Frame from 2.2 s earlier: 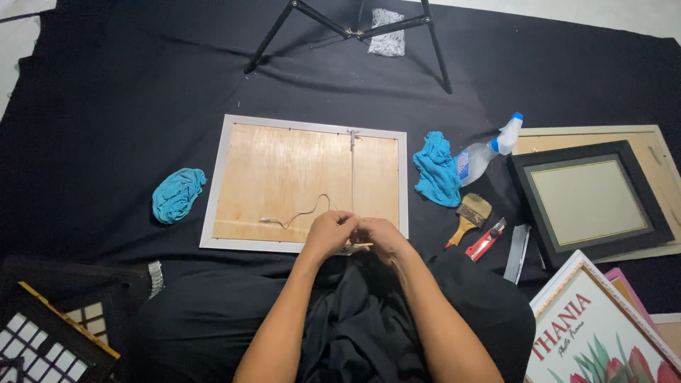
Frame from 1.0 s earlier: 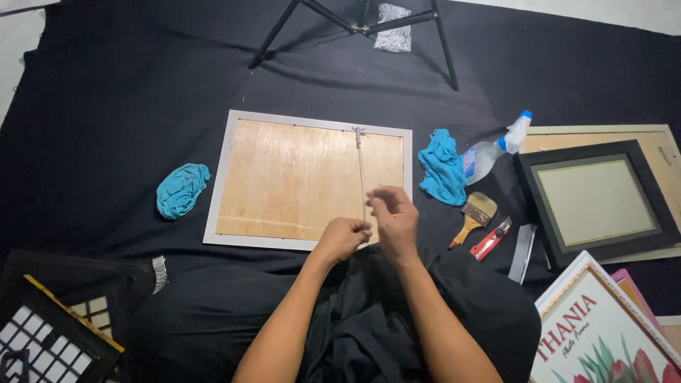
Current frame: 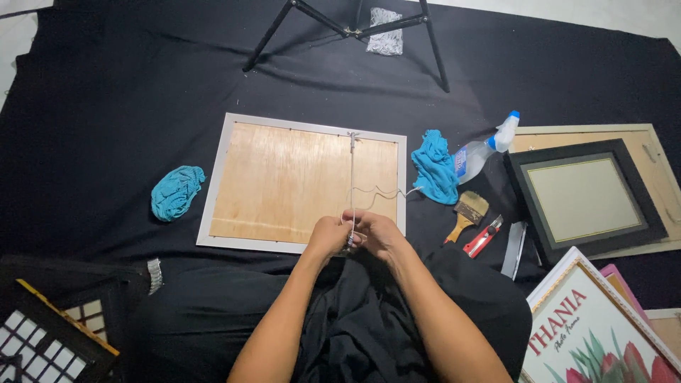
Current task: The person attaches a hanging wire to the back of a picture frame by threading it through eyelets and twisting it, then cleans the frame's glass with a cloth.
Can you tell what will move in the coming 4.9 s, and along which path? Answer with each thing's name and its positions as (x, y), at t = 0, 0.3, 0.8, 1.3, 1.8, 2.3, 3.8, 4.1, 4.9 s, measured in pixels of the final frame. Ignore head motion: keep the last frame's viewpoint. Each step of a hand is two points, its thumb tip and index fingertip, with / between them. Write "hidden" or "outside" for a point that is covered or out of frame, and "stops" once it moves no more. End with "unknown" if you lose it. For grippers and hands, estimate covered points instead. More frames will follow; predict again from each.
thin hanging cord: (353, 211) (355, 211) (355, 213) (366, 234) (353, 217) (349, 223) (348, 226) (349, 226) (351, 215)
left hand: (358, 228)/(355, 233) (362, 231)/(345, 225) (355, 223)/(332, 217) (360, 238)/(364, 235) (354, 232)/(362, 230) (339, 203)/(341, 218) (345, 244)/(343, 243) (350, 247)/(344, 242) (348, 235)/(348, 231)
right hand: (357, 229)/(343, 212) (358, 227)/(346, 210) (354, 221)/(354, 223) (399, 204)/(413, 176) (373, 211)/(372, 204) (350, 227)/(351, 228) (348, 227)/(344, 229) (350, 228)/(345, 227) (356, 217)/(354, 212)

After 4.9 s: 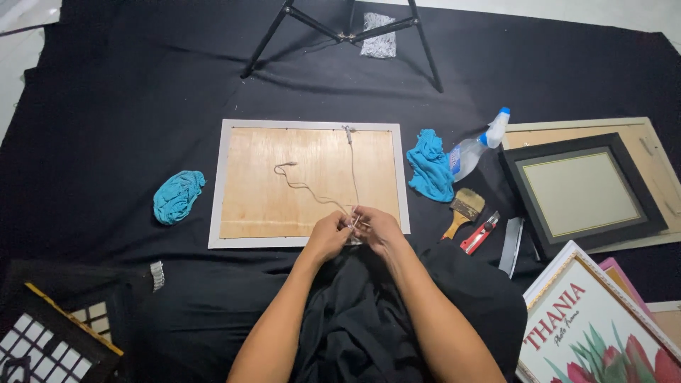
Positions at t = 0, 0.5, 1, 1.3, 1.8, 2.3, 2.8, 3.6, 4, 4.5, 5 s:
thin hanging cord: (351, 213) (361, 216) (347, 215) (346, 217) (354, 218) (354, 216) (358, 223) (371, 227) (349, 191) (346, 216) (346, 212)
left hand: (348, 232)/(349, 229) (359, 239)/(358, 234) (348, 210)/(347, 224) (337, 203)/(342, 214) (346, 220)/(320, 216) (351, 222)/(352, 223) (350, 222)/(351, 223) (359, 230)/(358, 233) (356, 229)/(359, 231) (359, 227)/(342, 221) (356, 221)/(354, 229)
right hand: (356, 214)/(354, 209) (357, 203)/(343, 189) (343, 227)/(342, 217) (345, 231)/(345, 227) (351, 226)/(360, 221) (352, 221)/(357, 222) (398, 196)/(406, 196) (416, 174)/(417, 163) (359, 192)/(354, 184) (351, 224)/(359, 218) (360, 225)/(354, 217)

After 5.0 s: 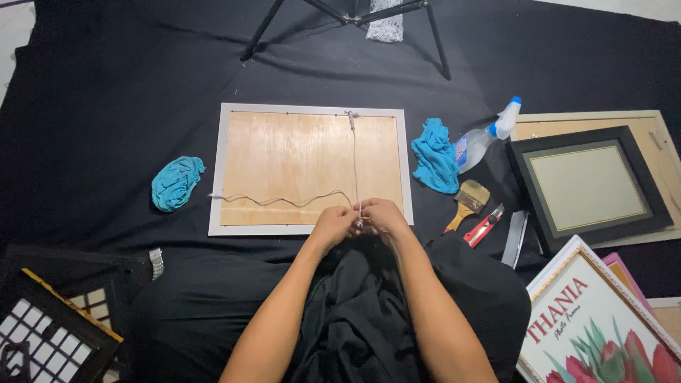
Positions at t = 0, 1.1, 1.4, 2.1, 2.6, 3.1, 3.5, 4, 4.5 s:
thin hanging cord: (350, 203) (405, 205) (366, 214) (359, 208) (358, 205) (354, 202) (352, 202) (347, 204) (348, 196)
left hand: (360, 213)/(358, 221) (367, 217)/(370, 224) (356, 210)/(359, 215) (363, 216)/(366, 220) (361, 212)/(364, 214) (360, 219)/(355, 210) (359, 207)/(360, 209) (342, 199)/(344, 199) (344, 198)/(347, 193)
right hand: (364, 216)/(357, 209) (349, 192)/(338, 179) (377, 198)/(372, 193) (402, 174)/(439, 151) (377, 191)/(377, 189) (364, 201)/(366, 196) (362, 202)/(366, 202) (356, 198)/(356, 206) (347, 202)/(348, 210)

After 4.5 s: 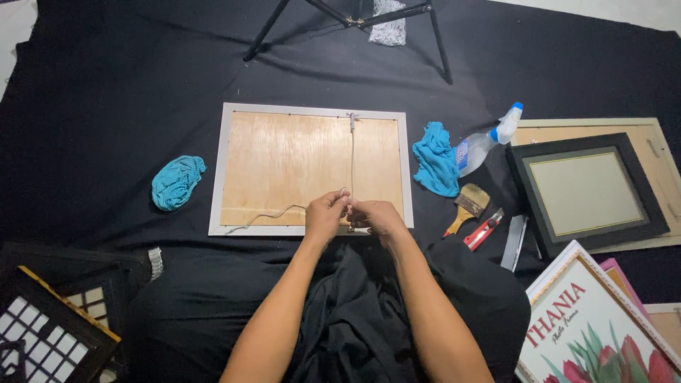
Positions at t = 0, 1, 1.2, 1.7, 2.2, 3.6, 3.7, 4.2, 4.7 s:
thin hanging cord: (349, 198) (352, 194) (360, 199) (367, 218) (351, 208) (351, 202) (351, 203) (367, 217) (360, 177)
left hand: (346, 200)/(348, 195) (357, 218)/(357, 212) (356, 214)/(357, 217) (362, 220)/(364, 224) (363, 217)/(358, 215) (347, 208)/(354, 201) (346, 207)/(353, 201) (346, 209)/(355, 207) (369, 224)/(366, 217)
right hand: (348, 204)/(350, 212) (350, 194)/(353, 204) (365, 190)/(368, 196) (377, 171)/(371, 155) (369, 203)/(373, 203) (351, 211)/(354, 204) (353, 213)/(352, 205) (404, 188)/(400, 180) (327, 204)/(310, 184)

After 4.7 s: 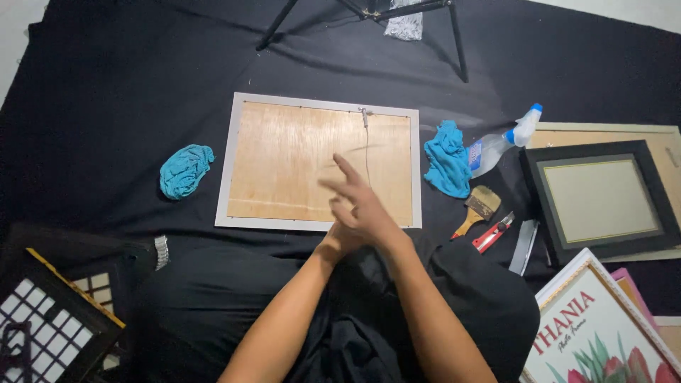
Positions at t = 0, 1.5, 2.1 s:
thin hanging cord: (368, 176) (346, 200) (352, 201)
left hand: (374, 223)/(371, 216) (340, 188)/(351, 189) (349, 188)/(342, 190)
right hand: (335, 202)/(319, 180) (359, 224)/(360, 221) (365, 210)/(365, 211)

